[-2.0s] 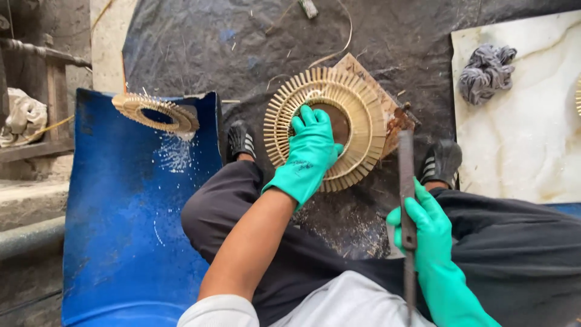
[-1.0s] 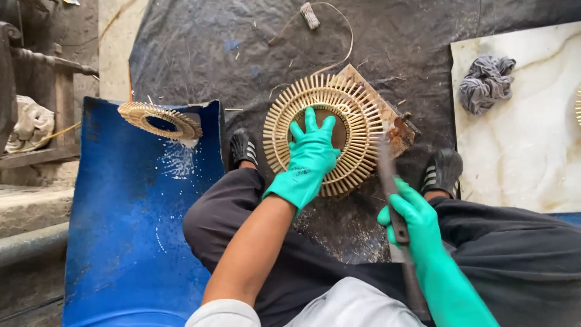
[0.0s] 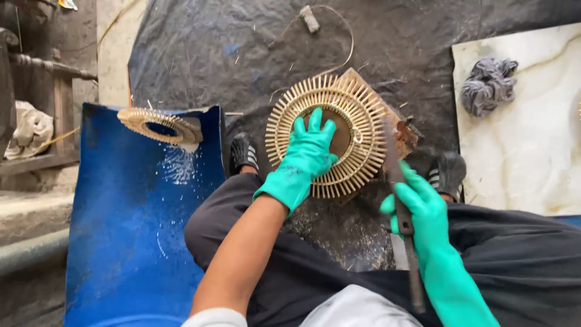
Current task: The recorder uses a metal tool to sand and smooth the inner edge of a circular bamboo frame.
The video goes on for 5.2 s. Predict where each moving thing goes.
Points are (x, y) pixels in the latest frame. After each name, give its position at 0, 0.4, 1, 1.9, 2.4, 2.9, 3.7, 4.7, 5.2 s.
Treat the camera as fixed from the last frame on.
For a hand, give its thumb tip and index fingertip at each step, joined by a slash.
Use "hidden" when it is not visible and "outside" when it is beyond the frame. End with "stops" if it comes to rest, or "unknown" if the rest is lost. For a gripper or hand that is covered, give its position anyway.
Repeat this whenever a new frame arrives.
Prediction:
long flat metal file: (404, 213) (409, 224) (408, 222) (408, 233) (410, 236) (405, 233) (410, 240) (399, 240) (404, 236)
left hand: (334, 162)/(332, 123) (330, 162)/(331, 126) (328, 160)/(335, 128) (336, 159)/(331, 118) (336, 161)/(341, 125) (340, 155)/(323, 118) (341, 164)/(334, 130) (338, 162)/(331, 122) (335, 167)/(340, 134)
right hand: (393, 187)/(387, 166) (407, 197)/(401, 179) (412, 201)/(410, 181) (404, 206)/(400, 187) (411, 212)/(405, 194) (411, 207)/(406, 188) (404, 209)/(395, 192) (402, 212)/(400, 193) (400, 208)/(394, 188)

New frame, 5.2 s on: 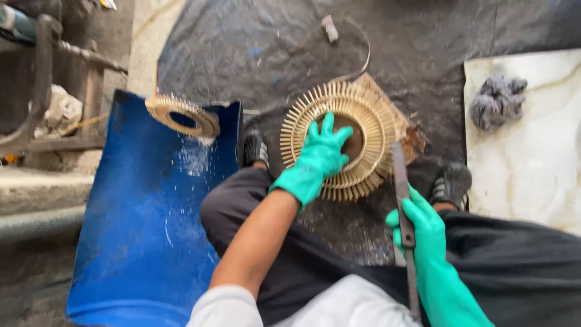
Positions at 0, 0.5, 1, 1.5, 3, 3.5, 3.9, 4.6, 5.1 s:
circular spoked bamboo frame: (339, 141) (346, 125) (341, 124) (334, 127) (342, 126) (345, 124) (344, 122) (332, 128) (306, 76)
long flat metal file: (407, 229) (438, 139) hidden hidden hidden (374, 159) stops
wooden turntable with square peg: (335, 142) (341, 127) (336, 125) (328, 121) (328, 121) (338, 124) (339, 124) (330, 126) (330, 126)
left hand: (344, 162)/(350, 130) (307, 132)/(302, 121) (316, 112)/(307, 103) (326, 100)/(314, 105) (306, 121)/(304, 107) (308, 121)/(310, 109) (303, 117)/(302, 107) (326, 181)/(340, 162) (245, 95)/(237, 70)
right hand: (404, 202)/(400, 184) (431, 140)/(454, 108) (409, 105)/(415, 107) (331, 102)/(351, 98) (374, 98)/(397, 114) (366, 120)/(381, 128) (388, 110)/(403, 118) (404, 111)/(419, 111) (402, 94)/(415, 69)

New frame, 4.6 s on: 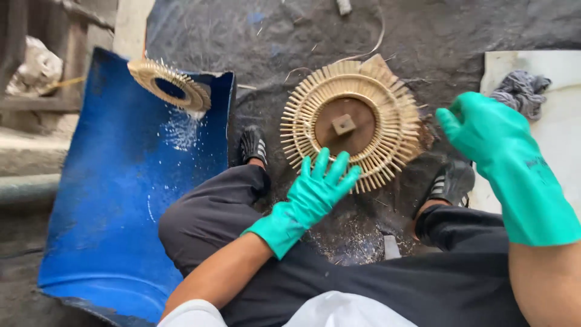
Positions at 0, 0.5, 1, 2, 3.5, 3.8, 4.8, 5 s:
circular spoked bamboo frame: (350, 126) (334, 69) (355, 117) (347, 130) (365, 127) (361, 127) (366, 121) (366, 121)
long flat metal file: (398, 172) (398, 172) (398, 172) (398, 172) (398, 172) (398, 172) (481, 95) (470, 119)
left hand: (336, 186)/(356, 168) (251, 86)/(244, 53) (296, 120)/(293, 106) (345, 162)/(365, 113) (311, 119)/(291, 105) (367, 142)/(349, 100) (366, 149)/(371, 109) (367, 147)/(373, 112)
right hand: (439, 116)/(456, 117) (449, 101)/(468, 68) (403, 110)/(405, 115) (406, 120)/(428, 117) (441, 108)/(445, 112) (415, 152)/(455, 140) (458, 115)/(453, 112) (446, 113)/(438, 113)

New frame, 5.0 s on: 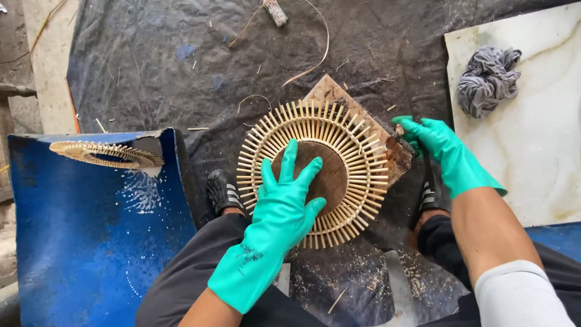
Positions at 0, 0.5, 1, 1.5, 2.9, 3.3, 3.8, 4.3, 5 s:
circular spoked bamboo frame: (312, 174) (310, 191) (290, 242) (290, 242) (297, 205) (297, 201) (298, 202) (298, 203) (304, 202)
long flat metal file: (427, 154) (467, 119) (424, 245) (398, 200) outside outside (480, 198) (427, 192) outside
thin flat bamboo stick: (399, 130) (434, 124) (374, 214) (355, 207) (450, 255) (389, 265) (440, 199) (409, 201) (372, 304)
plain round wooden disc: (309, 179) (308, 196) (284, 255) (284, 255) (292, 212) (293, 207) (291, 208) (291, 209) (298, 206)
left hand: (320, 207)/(317, 164) (336, 207)/(329, 166) (324, 209)/(323, 204) (323, 218)/(325, 196) (321, 222)/(299, 164) (320, 220)/(306, 165) (316, 227)/(296, 172) (314, 231)/(302, 175) (319, 219)/(301, 169)
right hand: (403, 123)/(396, 121) (442, 116)/(437, 121) (407, 210)/(412, 212) (376, 198)/(373, 179) (467, 259)/(456, 241) (392, 265)/(391, 249) (424, 195)/(438, 196) (394, 198)/(409, 199) (401, 287)/(383, 272)

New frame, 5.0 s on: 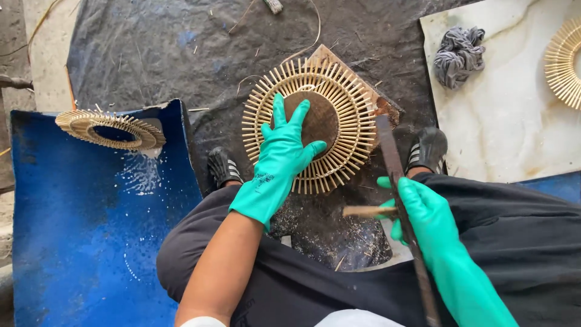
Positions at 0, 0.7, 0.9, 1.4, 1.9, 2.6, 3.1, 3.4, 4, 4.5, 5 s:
long flat metal file: (407, 218) (410, 213) (408, 207) (399, 223) (406, 219) (398, 222) (449, 111) (413, 108) (423, 94) (402, 100) (404, 99)
thin flat bamboo stick: (372, 212) (387, 219) (384, 210) (381, 231) (385, 221) (383, 234) (407, 139) (399, 123) (415, 111) (400, 119) (402, 120)
left hand: (322, 149)/(304, 103) (319, 158)/(311, 108) (316, 161)/(312, 112) (326, 147)/(302, 101) (323, 155)/(308, 107) (331, 141)/(298, 100) (329, 145)/(303, 99) (329, 151)/(311, 102) stops
right hand: (398, 187)/(381, 187) (402, 184)/(382, 191) (397, 174)/(378, 180) (393, 190)/(374, 197) (402, 183)/(378, 189) (404, 194)/(379, 196) (419, 133)/(419, 130) (392, 116)/(404, 118) (404, 106)/(415, 108) (389, 114)/(399, 118) (389, 114)/(401, 117)

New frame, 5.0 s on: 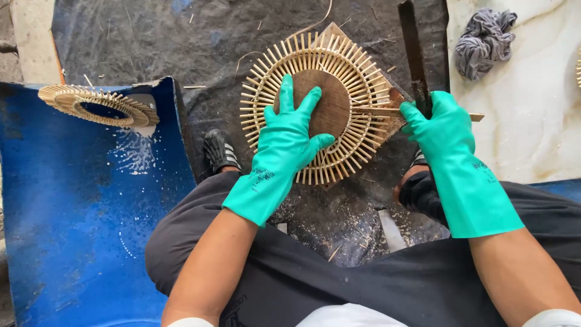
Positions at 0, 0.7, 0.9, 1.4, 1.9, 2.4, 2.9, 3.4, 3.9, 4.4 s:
long flat metal file: (420, 91) (462, 166) (469, 168) (449, 103) (501, 150) (491, 148) (456, 105) (476, 133) (484, 129) (455, 93)
thin flat bamboo stick: (416, 114) (384, 144) (392, 150) (415, 131) (431, 132) (423, 135) (419, 129) (400, 126) (409, 128) (421, 121)
plain round wooden disc: (312, 107) (312, 107) (316, 110) (317, 111) (318, 110) (321, 116) stops
left hand: (329, 145)/(316, 89) (329, 143)/(320, 95) (323, 146)/(325, 100) (328, 149)/(321, 97) (329, 148)/(325, 98) (320, 154)/(331, 107) (326, 153)/(323, 99) (325, 150)/(322, 100) (319, 154)/(326, 108) (329, 152)/(322, 97)
right hand: (402, 107)/(415, 110) (398, 150)/(398, 137) (397, 152)/(398, 140) (404, 129)/(411, 132) (422, 140)/(422, 130) (421, 136)/(424, 123) (410, 129)/(413, 129) (411, 126)/(416, 113) (417, 128)/(420, 118) (411, 119)/(416, 120)

